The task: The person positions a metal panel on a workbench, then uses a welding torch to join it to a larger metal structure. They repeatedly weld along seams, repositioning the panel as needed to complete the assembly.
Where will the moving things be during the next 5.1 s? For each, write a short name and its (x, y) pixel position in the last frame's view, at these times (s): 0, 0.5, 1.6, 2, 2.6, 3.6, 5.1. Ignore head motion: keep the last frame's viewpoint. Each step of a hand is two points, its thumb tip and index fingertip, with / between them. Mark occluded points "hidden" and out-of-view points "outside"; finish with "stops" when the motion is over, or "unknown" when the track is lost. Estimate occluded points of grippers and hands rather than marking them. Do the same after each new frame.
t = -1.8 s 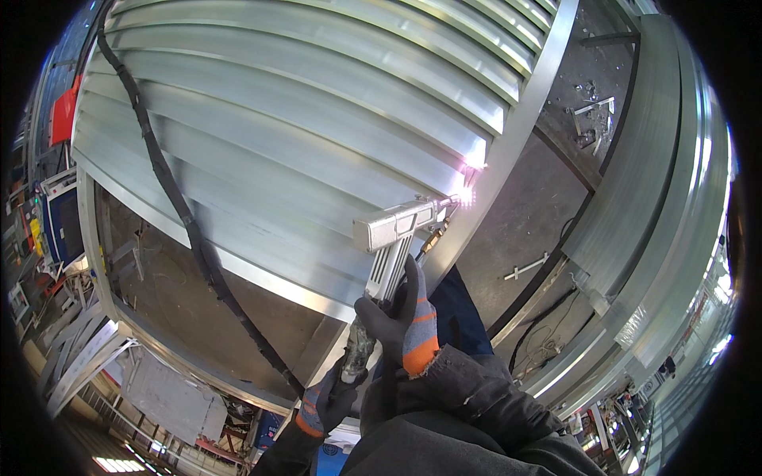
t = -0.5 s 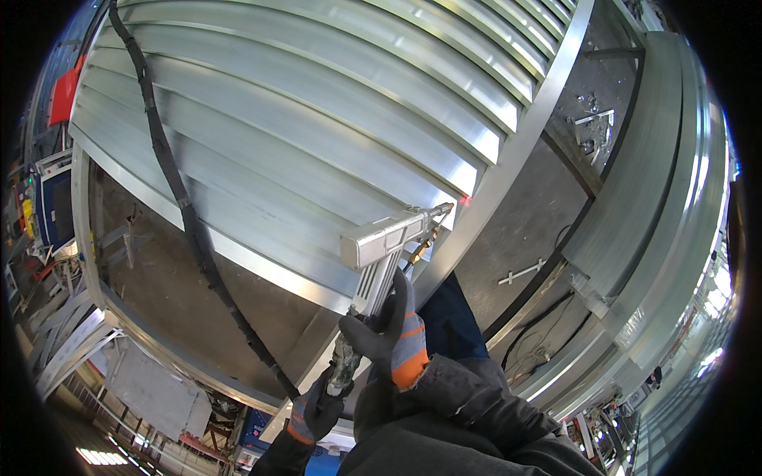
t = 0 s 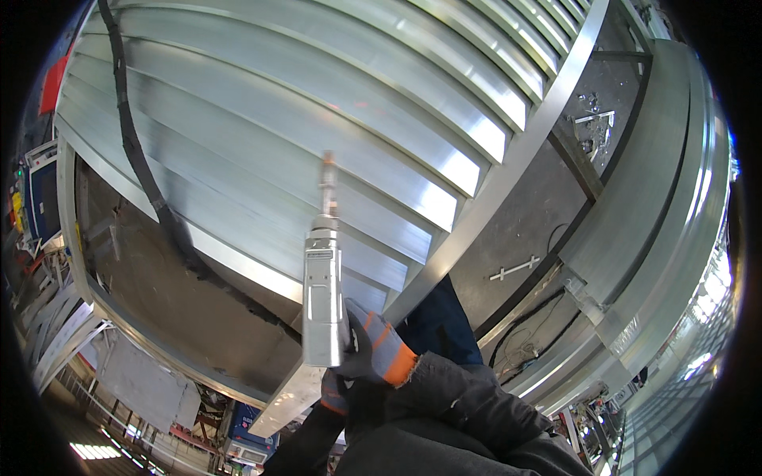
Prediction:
silver laser welding gun with black hose: (323, 286) (377, 254) (403, 250) (407, 246) (415, 238) (420, 228) (380, 254)
left hand: (367, 380)/(354, 358) (389, 345)/(376, 333) (396, 346)/(377, 341) (399, 346)/(380, 339) (389, 345)/(384, 350) (390, 348)/(377, 341) (326, 409)/(333, 389)
right hand: (327, 355)/(328, 308) (351, 294)/(349, 279) (368, 295)/(368, 289) (370, 291)/(367, 286) (375, 288)/(372, 285) (393, 286)/(382, 277) (336, 342)/(383, 276)

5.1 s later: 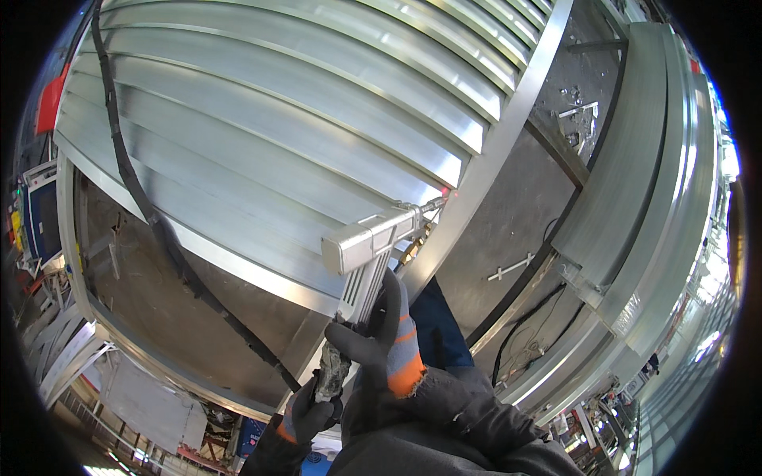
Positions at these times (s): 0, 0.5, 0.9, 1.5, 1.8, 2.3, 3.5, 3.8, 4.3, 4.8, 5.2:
silver laser welding gun with black hose: (371, 244) (358, 236) (358, 239) (370, 208) (366, 203) stops
orange mallet with wooden handle: hidden hidden hidden hidden hidden outside (549, 185) (499, 214) (482, 235) (451, 232) (446, 244)
left hand: (329, 406)/(335, 386) (331, 403)/(331, 385) (375, 351)/(361, 337) (342, 263)/(307, 245) (258, 126)/(226, 119) (260, 143)/(234, 132) (263, 117)/(230, 102) (263, 118)/(230, 105) unknown
right hand: (334, 329)/(376, 266) (332, 319)/(371, 258) (355, 307)/(342, 273) (418, 217)/(410, 203) outside outside (543, 196)/(541, 184) (512, 217)/(506, 215) (501, 218)/(486, 228) (469, 226)/(470, 237) (481, 229)/(472, 240)

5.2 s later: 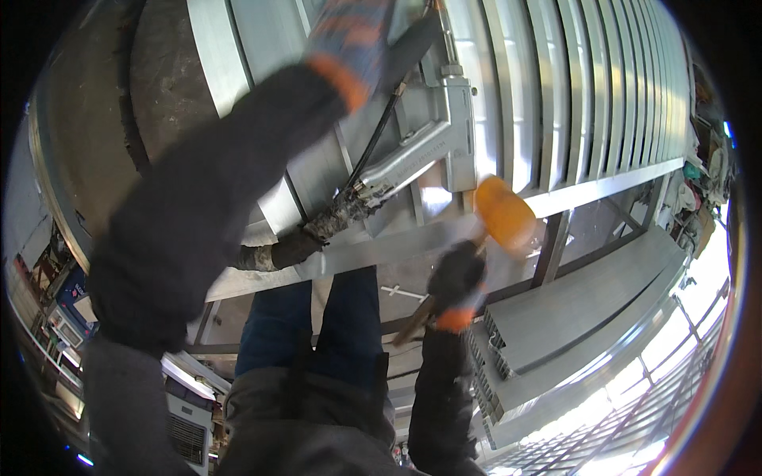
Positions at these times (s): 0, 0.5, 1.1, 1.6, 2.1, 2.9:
silver laser welding gun with black hose: (452, 129) (446, 125) (429, 82) (433, 83) (424, 88) (438, 237)
orange mallet with wooden handle: (479, 244) (473, 284) (457, 277) (407, 271) (587, 80) (527, 19)
left hand: (430, 29)/outside (347, 210)/(357, 162) (340, 186)/(328, 131) (347, 186)/(335, 132) (329, 209)/(309, 144) (307, 351)/(292, 321)
right hand: (489, 254)/(473, 257) (461, 276)/(445, 276) (450, 276)/(437, 279) (415, 279)/(406, 284) (588, 116)/(589, 95) (348, 286)/(371, 255)

